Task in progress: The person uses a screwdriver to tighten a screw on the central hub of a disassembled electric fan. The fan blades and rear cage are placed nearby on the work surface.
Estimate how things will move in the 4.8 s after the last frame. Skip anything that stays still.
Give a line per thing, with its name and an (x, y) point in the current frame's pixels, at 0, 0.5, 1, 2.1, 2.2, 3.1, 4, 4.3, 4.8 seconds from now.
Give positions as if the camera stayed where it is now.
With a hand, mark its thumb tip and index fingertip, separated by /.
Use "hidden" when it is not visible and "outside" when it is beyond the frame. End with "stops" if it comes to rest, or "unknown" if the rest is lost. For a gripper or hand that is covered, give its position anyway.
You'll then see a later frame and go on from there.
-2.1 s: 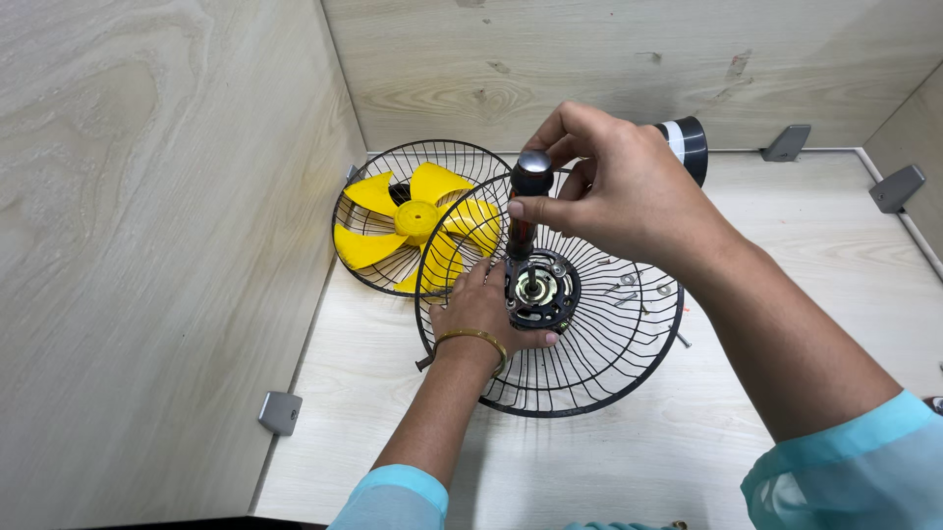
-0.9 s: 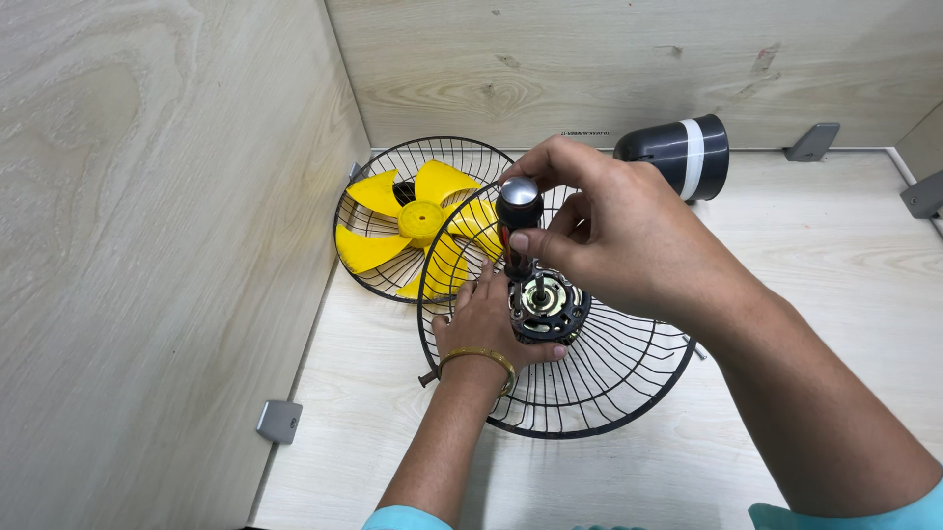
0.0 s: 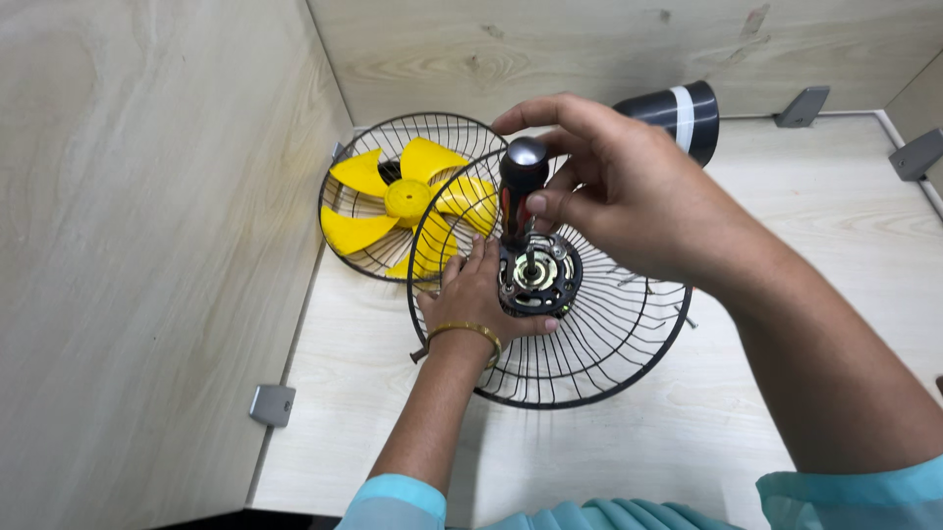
black and red screwdriver with silver cap: (519, 206) (518, 212) (518, 212) (518, 213) (526, 213) (516, 223) (499, 220) (502, 218) (517, 209)
right hand: (529, 201)/(501, 125) (534, 202)/(524, 133) (514, 201)/(527, 128) (529, 209)/(519, 155) (509, 204)/(536, 142) (514, 215)/(511, 157) (506, 224)/(481, 163) (499, 230)/(498, 171) (530, 216)/(509, 153)

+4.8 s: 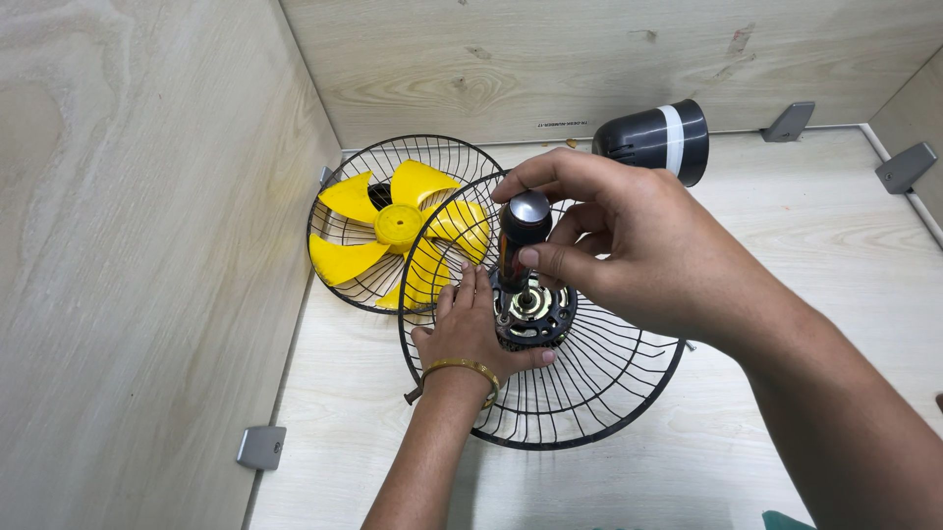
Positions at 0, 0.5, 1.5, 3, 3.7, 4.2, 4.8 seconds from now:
black and red screwdriver with silver cap: (517, 255) (512, 248) (519, 250) (503, 258) (522, 236) (508, 249) (507, 251)
right hand: (532, 262)/(507, 196) (519, 254)/(494, 196) (514, 257)/(511, 202) (511, 257)/(503, 189) (521, 230)/(526, 171) (518, 249)/(507, 179) (514, 250)/(512, 187)

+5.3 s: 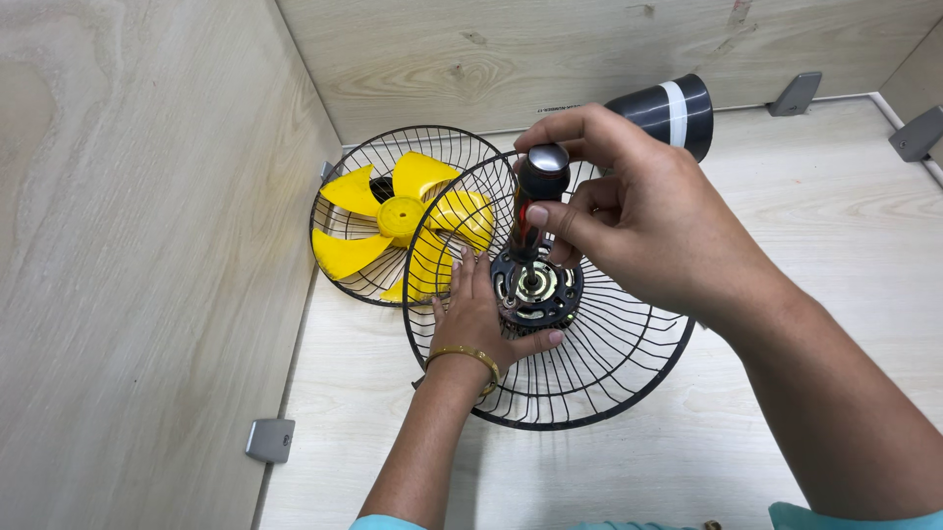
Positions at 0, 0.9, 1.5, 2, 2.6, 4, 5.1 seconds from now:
black and red screwdriver with silver cap: (532, 216) (513, 228) (514, 232) (516, 230) (519, 239) (528, 238) (536, 228)
right hand: (549, 213)/(540, 151) (525, 225)/(493, 162) (522, 226)/(513, 161) (526, 229)/(507, 168) (520, 243)/(522, 183) (540, 224)/(530, 165) (529, 228)/(531, 184)

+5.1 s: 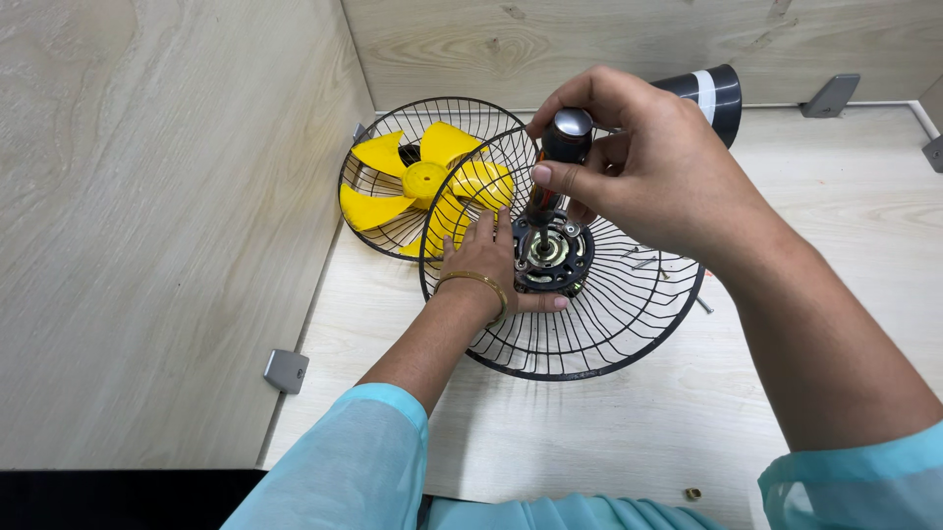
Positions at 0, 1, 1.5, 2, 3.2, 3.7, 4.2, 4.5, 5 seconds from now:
black and red screwdriver with silver cap: (553, 178) (534, 184) (544, 177) (541, 185) (541, 172) (536, 169) (537, 169) (549, 179) (540, 179)
right hand: (545, 176)/(551, 135) (546, 187)/(541, 122) (548, 177)/(542, 116) (537, 189)/(543, 121) (547, 166)/(540, 89) (555, 164)/(544, 96) (557, 166)/(539, 98) (537, 171)/(560, 98) (528, 166)/(546, 93)

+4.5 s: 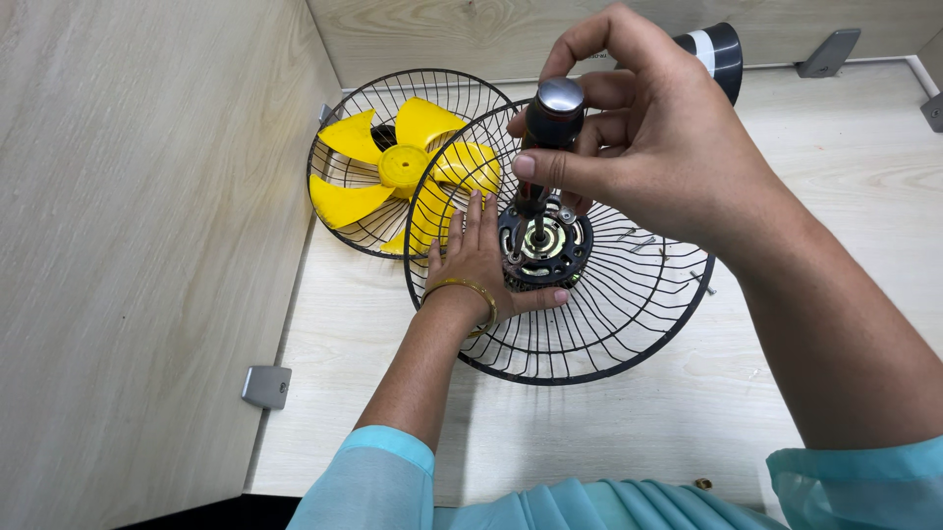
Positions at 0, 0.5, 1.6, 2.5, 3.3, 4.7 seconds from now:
left hand: (571, 309)/(491, 193) (570, 311)/(491, 199) (557, 312)/(475, 181) (350, 246)/(396, 282) (378, 238)/(403, 284) (567, 312)/(522, 209)
right hand: (527, 157)/(550, 70) (517, 151)/(535, 64) (524, 160)/(517, 86) (528, 166)/(510, 103) (534, 158)/(496, 82) (533, 151)/(497, 83)

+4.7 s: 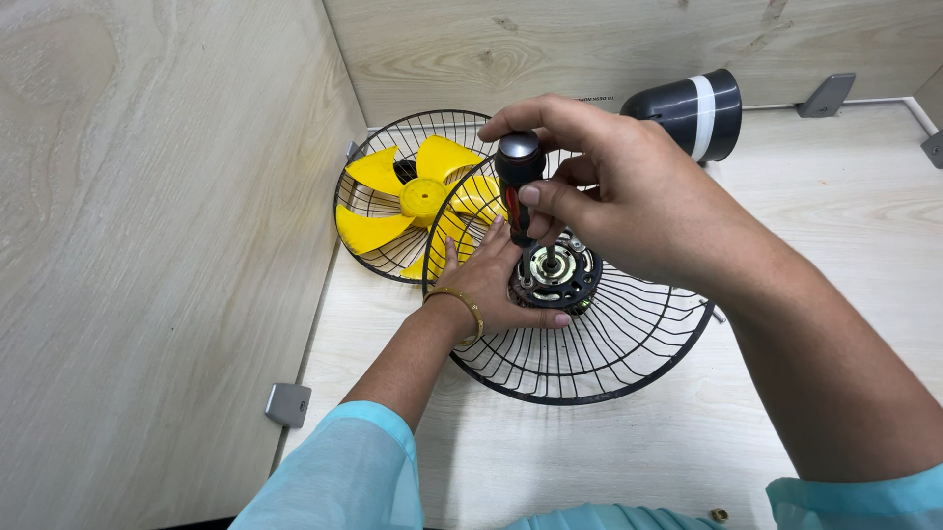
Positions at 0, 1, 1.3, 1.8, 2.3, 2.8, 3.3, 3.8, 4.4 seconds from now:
black and red screwdriver with silver cap: (520, 200) (533, 193) (521, 199) (518, 196) (530, 197) (535, 194) (537, 199) stops
right hand: (530, 192)/(496, 133) (526, 191)/(529, 113) (513, 190)/(517, 128) (518, 185)/(505, 123) (537, 190)/(515, 125) (527, 185)/(541, 111) (534, 195)/(544, 127) (528, 177)/(557, 131) (530, 193)/(557, 142)

